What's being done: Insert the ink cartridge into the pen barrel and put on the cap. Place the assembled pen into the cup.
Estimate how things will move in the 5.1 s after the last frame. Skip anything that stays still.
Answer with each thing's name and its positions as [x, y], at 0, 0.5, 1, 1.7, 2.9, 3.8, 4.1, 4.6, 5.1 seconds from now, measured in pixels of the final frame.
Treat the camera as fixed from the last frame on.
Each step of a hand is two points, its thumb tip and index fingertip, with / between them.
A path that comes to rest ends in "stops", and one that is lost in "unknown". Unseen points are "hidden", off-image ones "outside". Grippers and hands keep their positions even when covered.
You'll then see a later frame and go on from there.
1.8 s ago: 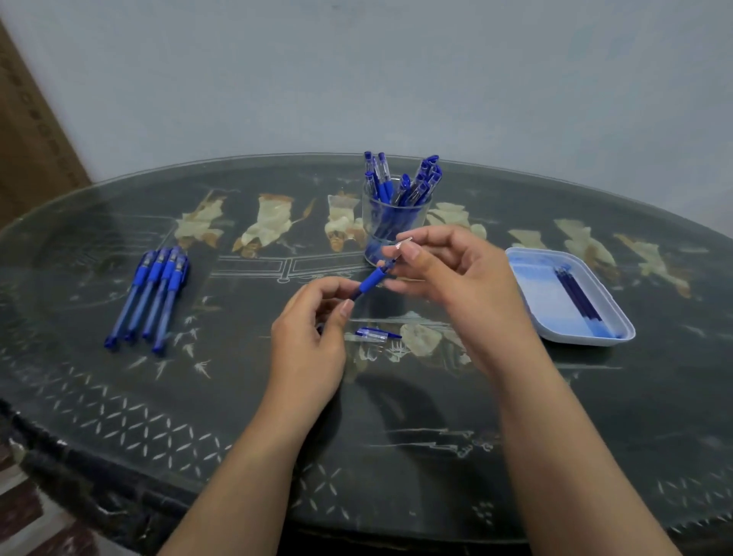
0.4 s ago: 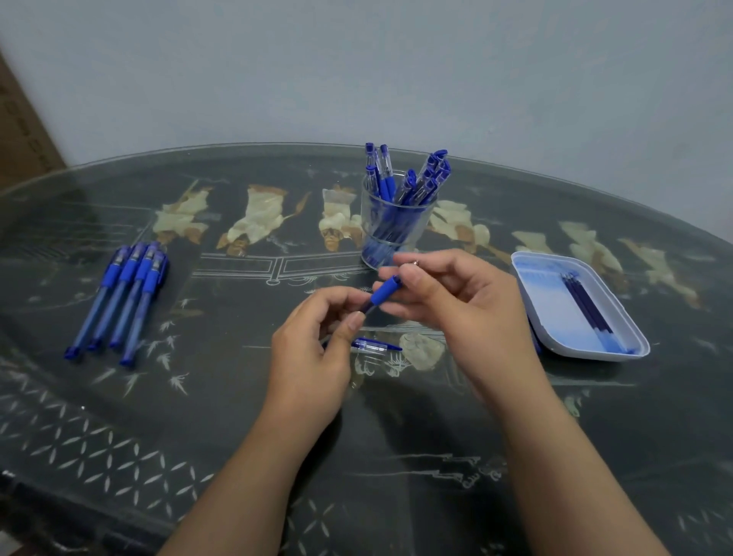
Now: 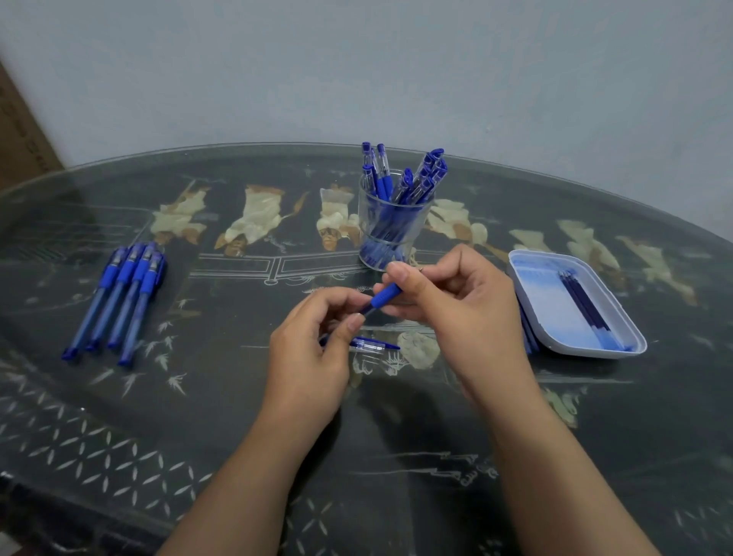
blue pen with rubber grip: [369, 307] [370, 305] [359, 293] [376, 299] [395, 242] hidden hidden hidden hidden
clear pen cap with blue clip: [372, 344] [372, 344] [368, 334] [417, 250] [436, 182] hidden hidden hidden hidden
blue pen with rubber grip: [142, 307] [142, 307] [142, 307] [142, 307] [142, 307] [142, 307] [142, 307] [142, 307] [144, 289]
left hand: [356, 321]/[375, 307] [355, 320]/[374, 303] [346, 314]/[363, 287] [357, 320]/[379, 293] [330, 299]/[339, 278] [275, 317]/[275, 300] [146, 317]/[147, 304] [32, 331]/[42, 304] [39, 330]/[51, 299]
right hand: [392, 275]/[418, 288] [399, 274]/[401, 274] [364, 347]/[358, 321] [421, 254]/[425, 221] [431, 203]/[436, 167] [370, 172]/[381, 160] [354, 148]/[359, 130] [146, 293]/[163, 290] [159, 289]/[157, 264]

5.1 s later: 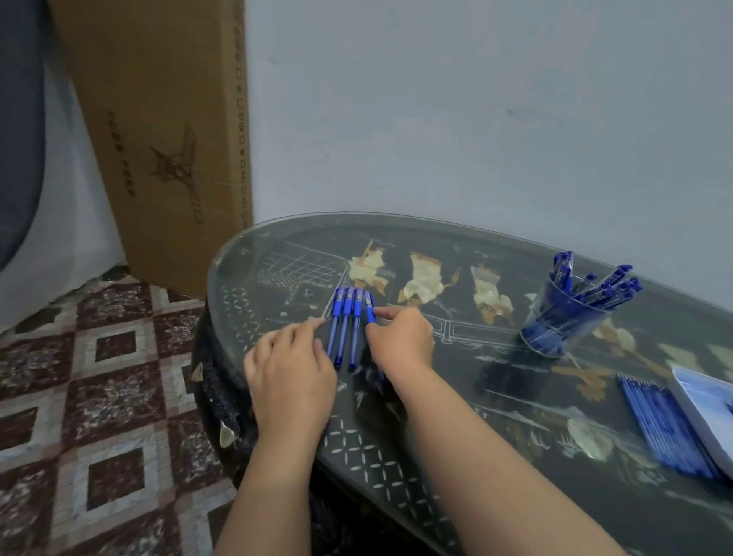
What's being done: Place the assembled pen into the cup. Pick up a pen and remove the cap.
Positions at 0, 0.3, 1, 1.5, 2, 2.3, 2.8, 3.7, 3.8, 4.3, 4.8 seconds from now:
blue pen with rubber grip: [372, 326] [420, 350] [620, 456] [623, 454] [633, 448] [637, 450] [641, 448] [634, 446] [634, 446] [635, 444] [651, 440]
clear pen cap with blue clip: [369, 302] [398, 318] [589, 439] [602, 438] [602, 431] [625, 435] stops
left hand: [314, 340]/[317, 319] [378, 347]/[388, 309] [570, 449]/[578, 439] [567, 434]/[574, 432] [564, 431]/[558, 419] [596, 450]/[582, 419] [608, 441]/[592, 425] [580, 437]/[587, 423] [574, 431]/[586, 419] [522, 429]/[547, 417] [557, 440]/[549, 410]
right hand: [377, 327]/[372, 307] [423, 351]/[410, 329] [613, 462]/[598, 433] [628, 462]/[606, 430] [629, 454]/[607, 430] [626, 455]/[604, 428] [627, 451]/[612, 425] [630, 452]/[610, 423] [629, 452]/[612, 423] [631, 450]/[610, 423] [648, 444]/[628, 416]

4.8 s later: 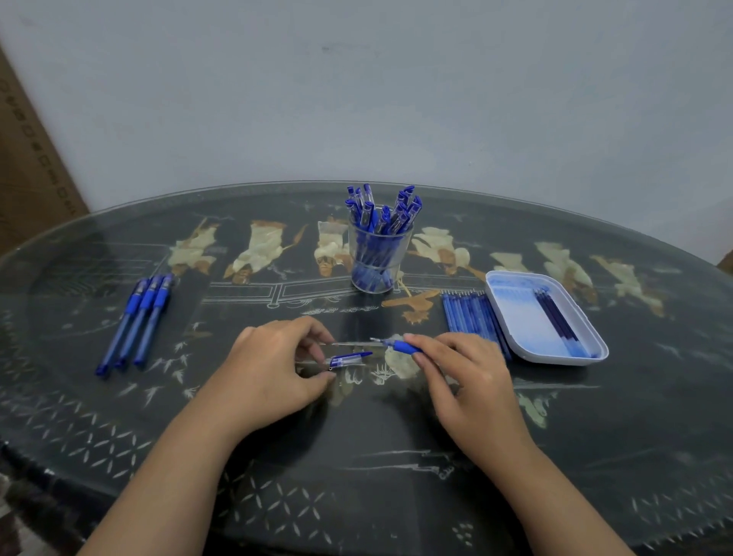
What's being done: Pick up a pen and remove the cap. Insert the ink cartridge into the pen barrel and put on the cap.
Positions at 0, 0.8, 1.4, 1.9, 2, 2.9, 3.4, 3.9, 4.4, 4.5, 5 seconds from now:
blue pen with rubber grip: [415, 351] [381, 362] [370, 360] [345, 316] [325, 302] [335, 298] [335, 299] [335, 299] [348, 310] stops
light blue ink cartridge: hidden hidden [470, 291] [519, 284] [490, 284] [451, 318] [450, 324] [449, 323] hidden hidden hidden
left hand: [343, 377]/[336, 350] [370, 389]/[370, 373] [354, 383]/[358, 368] [338, 354]/[335, 339] [329, 336]/[320, 321] [338, 323]/[331, 292] [338, 325]/[331, 294] [338, 328]/[332, 296] [353, 339]/[350, 306] stops
right hand: [422, 355]/[409, 333] [426, 326]/[417, 313] [490, 281]/[506, 251] [555, 254]/[567, 222] [510, 253]/[516, 225] [444, 308]/[448, 302] [434, 305]/[444, 299] [430, 301]/[440, 293] [552, 321]/[531, 314] [548, 322]/[530, 318] [555, 320]/[539, 322]

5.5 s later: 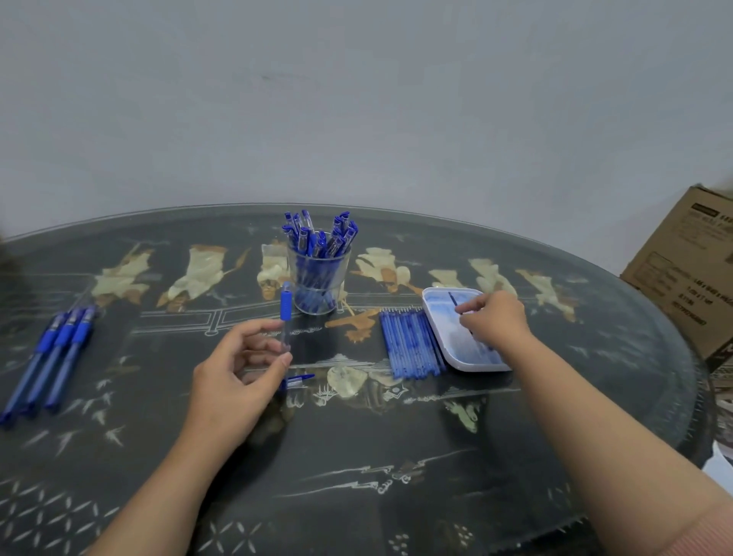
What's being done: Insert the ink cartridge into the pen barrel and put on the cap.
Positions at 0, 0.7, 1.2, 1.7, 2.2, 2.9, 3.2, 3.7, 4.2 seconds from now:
blue pen with rubber grip: [285, 332] [259, 361] [253, 359] [254, 355] [256, 356] [252, 356] [245, 348] [225, 350] [234, 355]
silver pen tip cone: [267, 402] [267, 402] [267, 402] [267, 402] [267, 402] [267, 402] [267, 402] [270, 396] [243, 287]
dark blue ink cartridge: [460, 310] [299, 237] [294, 244] [298, 241] [302, 244] [300, 244] [268, 245] hidden hidden
left hand: [290, 363]/[285, 329] [253, 390]/[257, 351] [244, 389]/[251, 354] [247, 386]/[254, 351] [247, 388]/[254, 353] [243, 388]/[250, 352] [239, 382]/[244, 347] [229, 381]/[223, 347] [228, 385]/[231, 353]
right hand: [473, 321]/[456, 316] [292, 254]/[304, 224] [286, 259]/[301, 231] [290, 258]/[306, 229] [293, 256]/[309, 230] [294, 256]/[304, 228] [263, 280]/[260, 251] [269, 400]/[268, 388] [254, 292]/[255, 289]

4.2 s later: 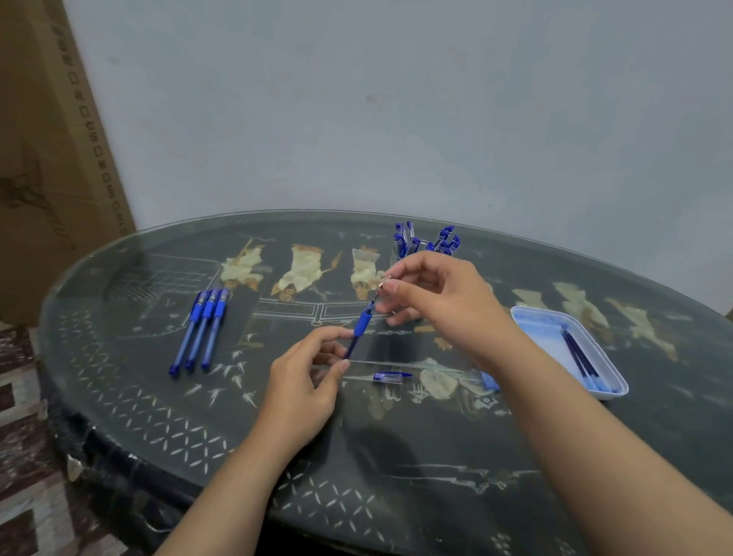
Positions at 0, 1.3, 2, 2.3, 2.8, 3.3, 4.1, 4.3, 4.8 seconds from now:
clear pen cap with blue clip: [391, 377] [391, 377] [391, 377] [391, 377] [391, 377] [385, 378] [386, 272] [381, 268] [363, 291]
silver pen tip cone: [381, 284] [370, 296] [372, 297] [377, 298] [368, 294] [359, 291] [365, 300] [367, 298] hidden
left hand: [343, 369]/[355, 341] [346, 370]/[356, 337] [347, 370]/[361, 330] [349, 372]/[361, 333] [347, 371]/[361, 334] [343, 366]/[351, 325] [350, 371]/[355, 336] stops
right hand: [387, 289]/[386, 287] [365, 306]/[372, 303] [366, 297]/[373, 299] [359, 301]/[382, 308] [357, 299]/[386, 311] [387, 387]/[380, 375] [385, 281]/[393, 262] [383, 276]/[392, 257] [360, 301]/[368, 291]

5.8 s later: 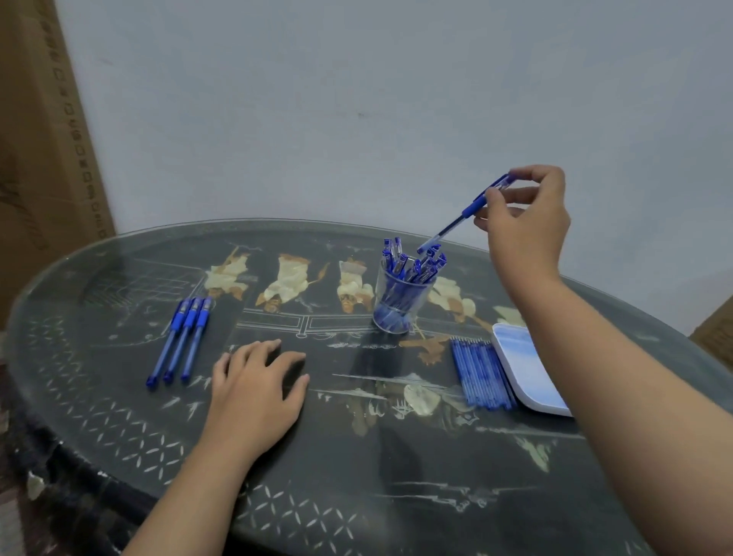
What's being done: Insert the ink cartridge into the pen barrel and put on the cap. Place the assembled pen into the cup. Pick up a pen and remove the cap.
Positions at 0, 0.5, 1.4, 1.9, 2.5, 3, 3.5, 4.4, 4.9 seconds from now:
blue pen with rubber grip: [465, 214] [422, 255] hidden hidden hidden hidden hidden hidden hidden
clear pen cap with blue clip: [499, 186] [435, 225] hidden hidden hidden hidden hidden hidden hidden
blue pen with rubber grip: [196, 340] [196, 340] [196, 340] [196, 340] [208, 329] [291, 345] [419, 407] [424, 417] [424, 417]
left hand: [305, 373]/[305, 353] [306, 372]/[304, 350] [294, 360]/[296, 340] [145, 365]/[144, 342] [148, 363]/[158, 347] [143, 357]/[159, 343] [291, 375]/[287, 339] [400, 411]/[405, 402] [396, 405]/[398, 411]
right hand: [493, 194]/[511, 178] [433, 229]/[442, 218] [390, 244]/[388, 241] [207, 341]/[209, 341] [208, 336]/[209, 340] [299, 366]/[290, 352] [449, 416]/[428, 400] [433, 424]/[419, 405] [436, 424]/[423, 407]

